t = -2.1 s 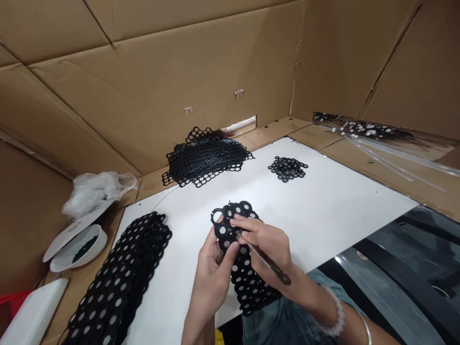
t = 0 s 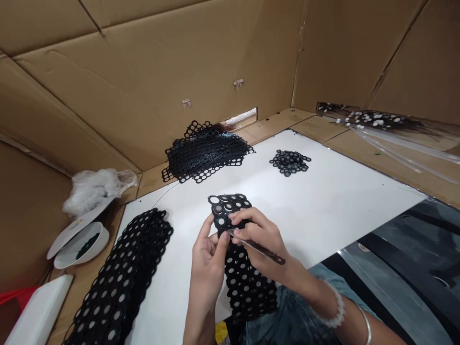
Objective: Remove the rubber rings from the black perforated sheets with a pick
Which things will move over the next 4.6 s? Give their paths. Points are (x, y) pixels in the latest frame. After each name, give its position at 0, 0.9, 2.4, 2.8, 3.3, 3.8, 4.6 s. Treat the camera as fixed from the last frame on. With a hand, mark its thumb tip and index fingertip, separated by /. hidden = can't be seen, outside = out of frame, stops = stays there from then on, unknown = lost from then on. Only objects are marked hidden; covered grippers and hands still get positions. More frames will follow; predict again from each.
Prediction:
metal pick tool: (259, 248) hidden (256, 248) (272, 218) (277, 248) (258, 259) (269, 272)
left hand: (232, 227)/(221, 208) (224, 226)/(217, 213) (238, 231)/(228, 211) (236, 237)/(236, 222) (227, 233)/(224, 218) (232, 240)/(222, 217) (232, 243)/(218, 214)

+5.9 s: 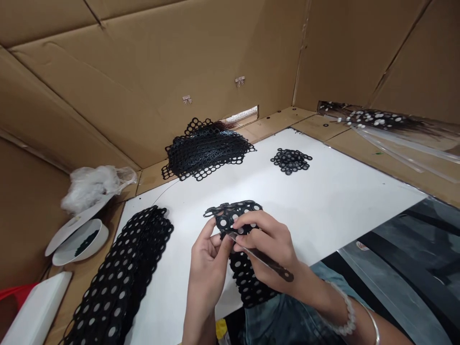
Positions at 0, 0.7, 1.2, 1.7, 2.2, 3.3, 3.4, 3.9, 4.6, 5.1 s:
black perforated rubber sheet: (244, 249) (239, 246) (237, 246) (239, 243) (256, 251) (248, 254) (247, 250) (241, 243) (242, 244) (253, 249)
metal pick tool: (262, 257) (282, 259) (269, 257) (273, 266) (287, 222) (262, 249) (268, 239) (268, 248) (262, 260) (282, 190)
left hand: (236, 227)/(233, 216) (226, 233)/(215, 212) (222, 238)/(212, 216) (229, 242)/(217, 216) (239, 232)/(239, 227) (242, 238)/(237, 218) (244, 238)/(238, 218) (242, 243)/(236, 226) (245, 243)/(229, 209) (250, 241)/(241, 215)
right hand: (243, 238)/(242, 250) (253, 237)/(250, 249) (252, 236)/(248, 249) (251, 237)/(250, 253) (260, 213)/(254, 223) (246, 229)/(244, 241) (247, 227)/(243, 237) (246, 238)/(247, 248) (244, 235)/(241, 249) (272, 184)/(276, 193)

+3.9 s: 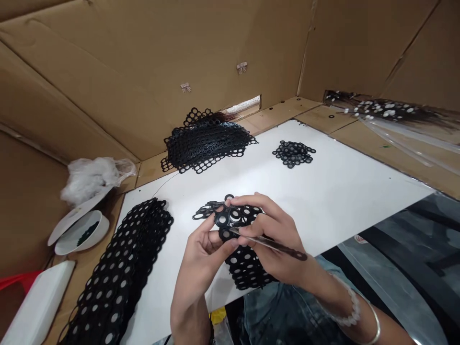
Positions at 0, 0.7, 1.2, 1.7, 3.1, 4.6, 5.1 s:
black perforated rubber sheet: (241, 238) (242, 238) (253, 244) (251, 236) (239, 212) (256, 238) (239, 227)
metal pick tool: (269, 243) (261, 255) (284, 184) (318, 74) (268, 249) (296, 215) (285, 246)
left hand: (242, 237)/(235, 221) (244, 237)/(229, 203) (249, 235)/(241, 209) (251, 233)/(235, 202) (242, 227)/(234, 202) (243, 231)/(233, 206) (227, 220)/(218, 198)
right hand: (246, 233)/(246, 243) (243, 230)/(240, 244) (274, 177)/(278, 187) (308, 78)/(301, 75) (246, 228)/(241, 241) (267, 212)/(265, 218) (260, 235)/(263, 247)

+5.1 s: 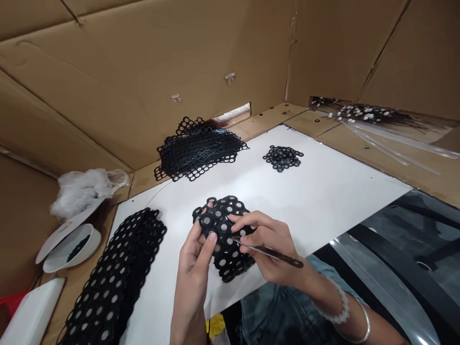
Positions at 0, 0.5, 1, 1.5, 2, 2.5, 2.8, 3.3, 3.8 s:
black perforated rubber sheet: (226, 235) (223, 226) (239, 239) (227, 227) (240, 238) (239, 243) (232, 231) (238, 230) (232, 238)
metal pick tool: (267, 252) (252, 268) (283, 220) (256, 259) (276, 253) (272, 253) (260, 260) (260, 268) (278, 253)
left hand: (216, 229)/(207, 206) (233, 238)/(213, 205) (239, 235)/(220, 209) (238, 237)/(217, 207) (246, 242)/(226, 211) (237, 234)/(234, 216) (231, 233)/(225, 214) (237, 242)/(233, 216) (221, 235)/(208, 206)
right hand: (244, 243)/(247, 254) (237, 242)/(239, 258) (255, 218)/(253, 224) (238, 243)/(235, 255) (251, 233)/(242, 244) (248, 236)/(246, 246) (242, 239)/(239, 253) (244, 235)/(237, 251) (253, 239)/(249, 248)

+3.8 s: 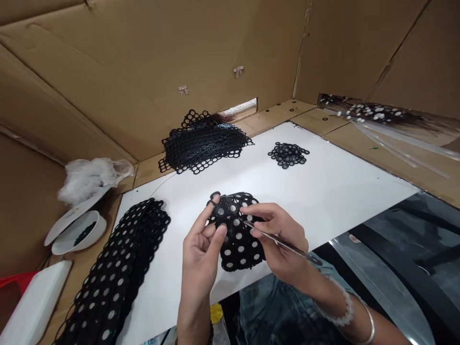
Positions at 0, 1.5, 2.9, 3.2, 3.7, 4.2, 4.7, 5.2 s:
black perforated rubber sheet: (237, 228) (234, 219) (233, 225) (230, 223) (228, 219) (236, 226) (228, 217) (229, 216)
metal pick tool: (283, 243) (279, 242) (276, 236) (268, 256) (259, 259) (283, 228) (271, 246) (261, 257)
left hand: (226, 225)/(213, 197) (235, 227)/(207, 193) (237, 231)/(206, 199) (237, 232)/(206, 200) (237, 233)/(205, 201) (242, 229)/(219, 200) (234, 227)/(201, 200) (239, 229)/(206, 199)
right hand: (258, 230)/(254, 237) (255, 229)/(254, 239) (253, 220)/(245, 228) (246, 235)/(240, 245) (238, 233)/(236, 245) (260, 214)/(253, 224) (249, 231)/(246, 242) (241, 230)/(241, 245)

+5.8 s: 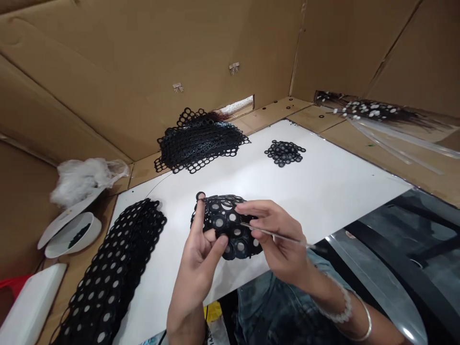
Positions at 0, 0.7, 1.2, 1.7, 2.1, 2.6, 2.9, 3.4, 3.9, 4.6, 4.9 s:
black perforated rubber sheet: (226, 218) (216, 210) (222, 208) (215, 212) (207, 211) (207, 213) (210, 210) (207, 214) (203, 216) (213, 213) (216, 215)
metal pick tool: (279, 237) (263, 254) (297, 144) (284, 184) (266, 239) (267, 267) (257, 267) (258, 251) (270, 247) (269, 231) (278, 200)
left hand: (224, 232)/(197, 201) (235, 231)/(184, 202) (232, 219)/(199, 197) (226, 219)/(197, 200) (236, 236)/(193, 200) (231, 234)/(191, 202) (227, 230)/(191, 201) (231, 231)/(194, 200) (218, 230)/(177, 199) (230, 231)/(186, 200) (232, 231)/(190, 201)
right hand: (254, 228)/(250, 234) (241, 231)/(239, 241) (281, 139)/(280, 151) unknown

